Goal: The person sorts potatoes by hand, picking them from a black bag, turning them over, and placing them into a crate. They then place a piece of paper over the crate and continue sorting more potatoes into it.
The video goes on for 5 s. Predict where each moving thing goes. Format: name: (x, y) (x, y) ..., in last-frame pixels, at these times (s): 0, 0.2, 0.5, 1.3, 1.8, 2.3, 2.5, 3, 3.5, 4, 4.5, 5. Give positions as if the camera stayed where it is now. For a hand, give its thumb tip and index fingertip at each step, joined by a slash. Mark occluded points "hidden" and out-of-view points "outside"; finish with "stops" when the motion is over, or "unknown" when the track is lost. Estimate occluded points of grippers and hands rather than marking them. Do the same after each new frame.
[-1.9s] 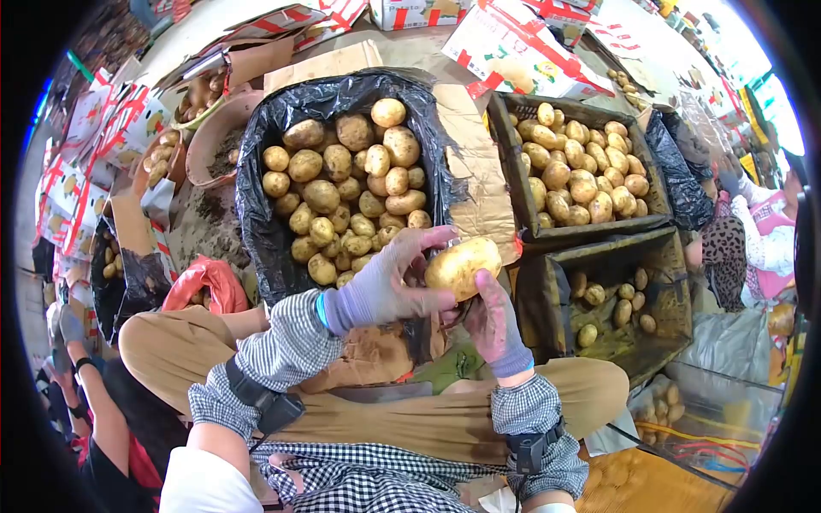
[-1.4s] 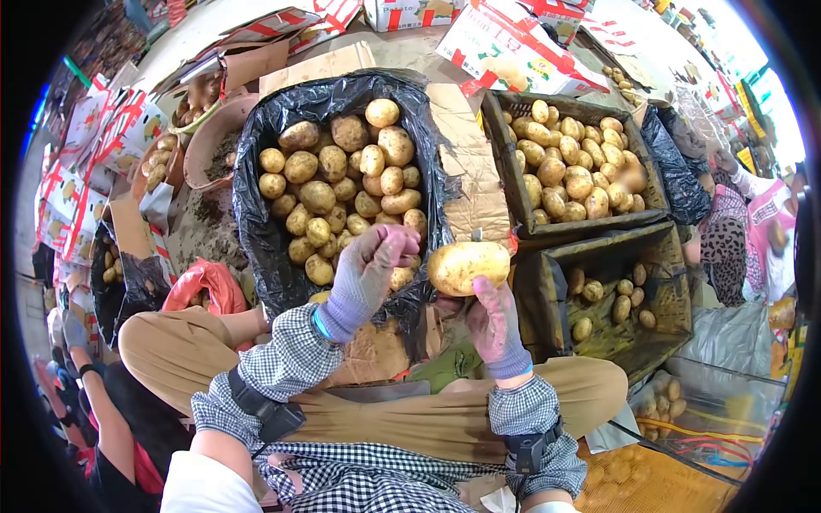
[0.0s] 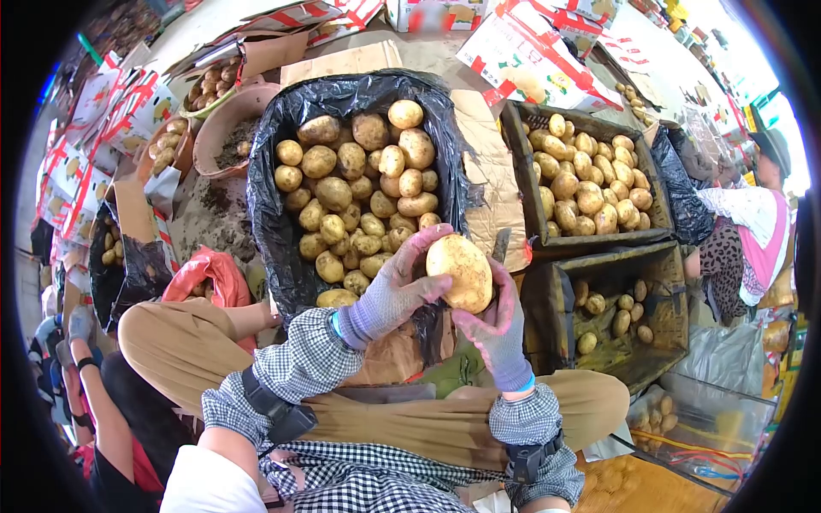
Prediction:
large yellow potato: (459, 273) (467, 281) (637, 285) hidden hidden hidden hidden hidden hidden hidden hidden hidden
small knife: (500, 249) hidden hidden hidden (541, 231) (500, 239) (502, 245) (571, 257) (637, 271) hidden hidden hidden
round dirt-speckled potato: (400, 239) (400, 239) (400, 239) (400, 239) (423, 215) (529, 265) (529, 280) (527, 283) (644, 309) hidden hidden hidden
left hand: (451, 284)/(447, 231) (446, 247)/(458, 238) (376, 212)/(382, 205) (373, 246)/(369, 221) (411, 238)/(411, 219) (476, 295)/(484, 254) (477, 294)/(486, 261) (472, 268)/(477, 250) (421, 250)/(429, 226) (428, 220)/(436, 207) (427, 224)/(437, 207) (440, 228)/(452, 213)
right hand: (452, 316)/(485, 258) (470, 309)/(476, 267) (641, 312)/(632, 292) (619, 243)/(620, 227) (534, 256)/(529, 241) (501, 283)/(490, 259) (497, 294)/(492, 263) (483, 297)/(498, 254) (564, 295)/(607, 281) unknown

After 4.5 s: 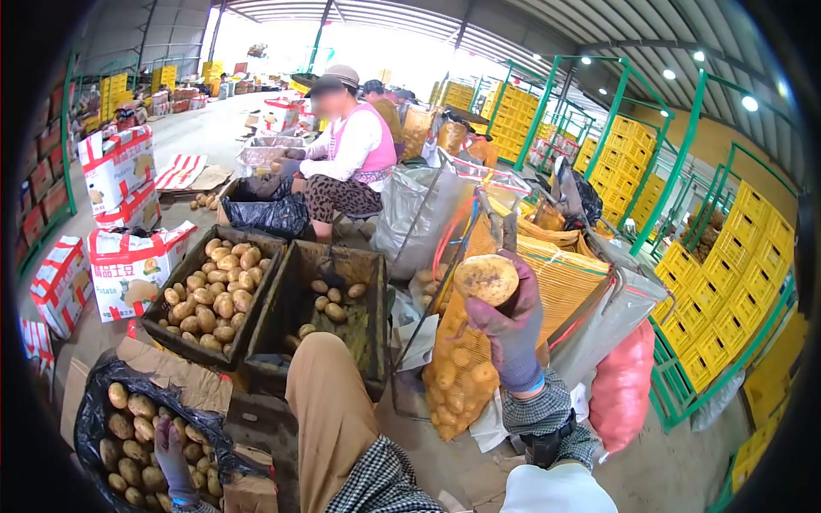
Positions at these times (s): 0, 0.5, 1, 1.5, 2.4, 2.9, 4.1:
small knife: (611, 251) (597, 275) hidden hidden (178, 310) (196, 348) (184, 363)
round dirt-speckled potato: (486, 280) (559, 288) (371, 330) (437, 261) hidden hidden hidden
pale oval potato: (142, 426) (142, 426) (142, 426) (142, 426) (142, 426) (140, 424) (188, 396)
left hand: (170, 428)/(165, 416) (176, 422)/(172, 411) (184, 422)/(175, 406) (154, 428)/(149, 413) (136, 457)/(129, 457) (148, 420)/(140, 425) (208, 413)/(174, 395)
right hand: (467, 302)/(497, 257) (545, 303)/(578, 279) (384, 348)/(369, 315) (452, 264)/(449, 253) (194, 345)/(184, 330) (212, 366)/(203, 361) (206, 408)/(191, 377)

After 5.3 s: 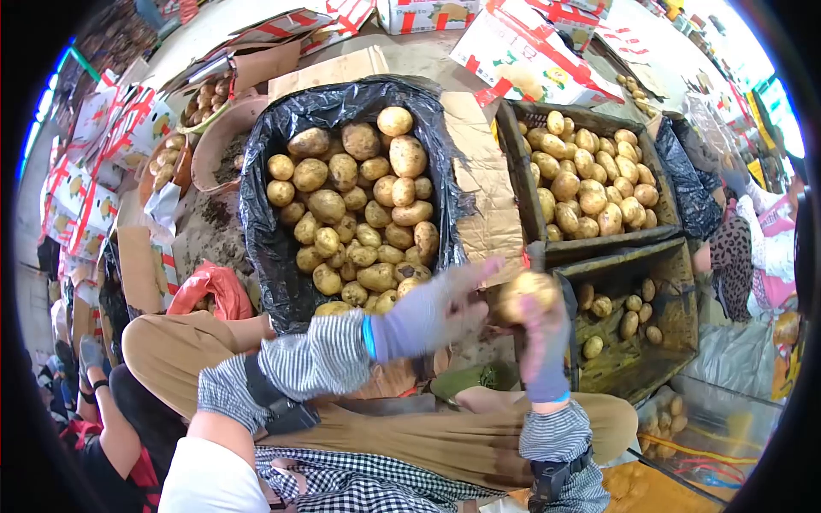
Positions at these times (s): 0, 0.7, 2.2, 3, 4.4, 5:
small knife: hidden (561, 260) (644, 320) hidden hidden hidden
small yellow potato: (404, 191) (421, 205) (627, 362) hidden hidden hidden
oblong yellow potato: (412, 213) hidden (402, 263) (402, 241) (460, 306) (610, 210)
left hand: (481, 312)/(491, 263) (407, 195)/(422, 196) (356, 256)/(412, 257) (393, 305)/(401, 264) (433, 333)/(454, 283) (432, 335)/(449, 289)
right hand: (527, 294)/(532, 278) (560, 278)/(554, 267) (645, 368)/(637, 329) unknown

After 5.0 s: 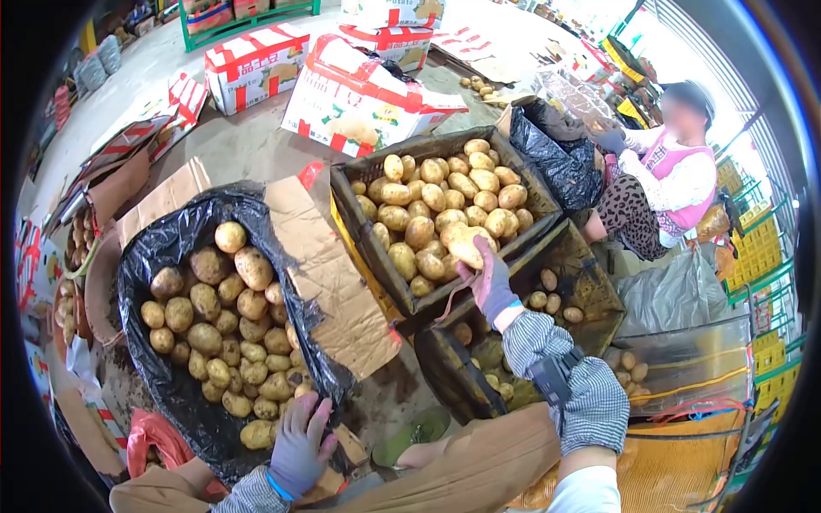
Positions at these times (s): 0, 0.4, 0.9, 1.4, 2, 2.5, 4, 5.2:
small knife: hidden hidden (461, 254) (401, 331) (395, 342) (390, 352) hidden hidden
oblong yellow potato: (470, 245) (537, 201) stops
smooth plump yellow potato: (231, 237) (231, 237) (231, 237) (234, 231) (309, 382) (353, 383) (357, 386) (453, 167)
left hand: (334, 442)/(326, 403) (335, 431)/(326, 399) (331, 428)/(312, 392) (247, 246)/(220, 220) (329, 429)/(292, 357) (369, 414)/(345, 356) (358, 436)/(356, 443) (353, 396)/(356, 366)
right hand: (478, 237)/(477, 239) (546, 197)/(541, 205) (482, 266)/(467, 261) (414, 352)/(403, 339) (353, 404)/(348, 369) (367, 417)/(382, 377) (378, 423)/(375, 362) (444, 180)/(453, 179)

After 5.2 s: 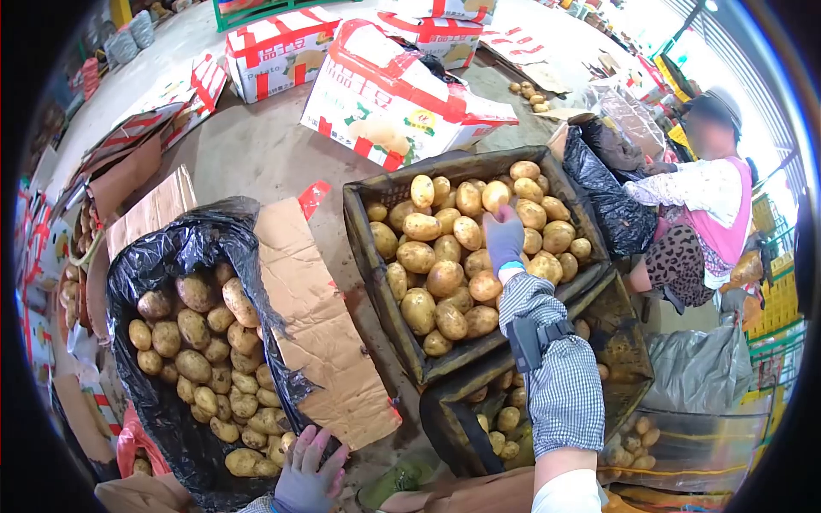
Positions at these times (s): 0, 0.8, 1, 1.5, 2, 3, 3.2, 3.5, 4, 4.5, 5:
smooth plump yellow potato: (495, 196) (496, 177) (497, 175) (497, 175) (497, 175) (497, 175) (497, 175) (497, 175) hidden hidden hidden
left hand: (337, 473)/(344, 448) (340, 472)/(346, 447) (342, 472)/(348, 447) (343, 472)/(347, 447) (347, 475)/(352, 449) (521, 205)/(511, 202) (516, 208)/(506, 206) (531, 213)/(527, 196) (501, 189)/(512, 163) (502, 221)/(505, 192) (414, 229)/(420, 191)
right hand: (483, 215)/(493, 213) (482, 176)/(507, 171) (498, 200)/(507, 202) (479, 209)/(494, 196) (433, 208)/(451, 197) (586, 251)/(593, 253) (587, 251)/(593, 252) (589, 251)/(595, 251) (589, 251)/(594, 251) (588, 252)/(594, 251) (578, 250)/(590, 243)

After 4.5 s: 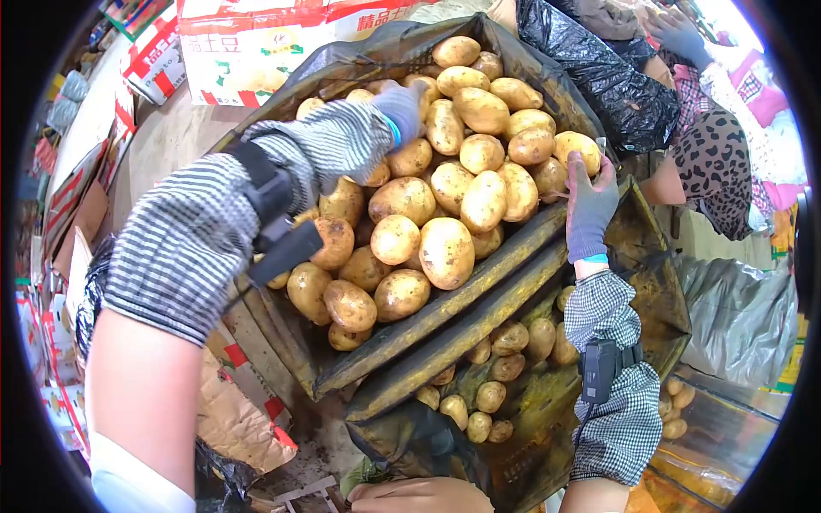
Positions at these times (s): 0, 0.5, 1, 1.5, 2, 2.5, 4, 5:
small knife: (602, 149) (595, 130) (476, 177) (321, 252) (372, 237) (390, 290) (495, 236) (473, 191)
oblong yellow potato: (576, 153) (566, 149) (424, 63) (411, 63) stops
large oval tan potato: (446, 253) (446, 253) (446, 253) (446, 253) (412, 269) (417, 305) (451, 243) (456, 240)
oval brownish-yellow potato: (310, 292) (310, 292) (310, 292) (310, 292) (304, 283) (317, 279) hidden (312, 262)
left hand: (422, 129)/(420, 87) (226, 206)/(213, 151) (188, 374)/(154, 340) (185, 374)/(160, 345) (293, 361)/(309, 330) (353, 321)/(359, 300) (306, 284)/(299, 242) (285, 195)/(291, 159)
right hand: (575, 154)/(587, 151) (554, 153)/(576, 138) (413, 69)/(426, 49) (334, 315)/(325, 274) (354, 321)/(368, 262) (364, 357)/(380, 304) (461, 292)/(466, 255) (454, 246)/(446, 206)

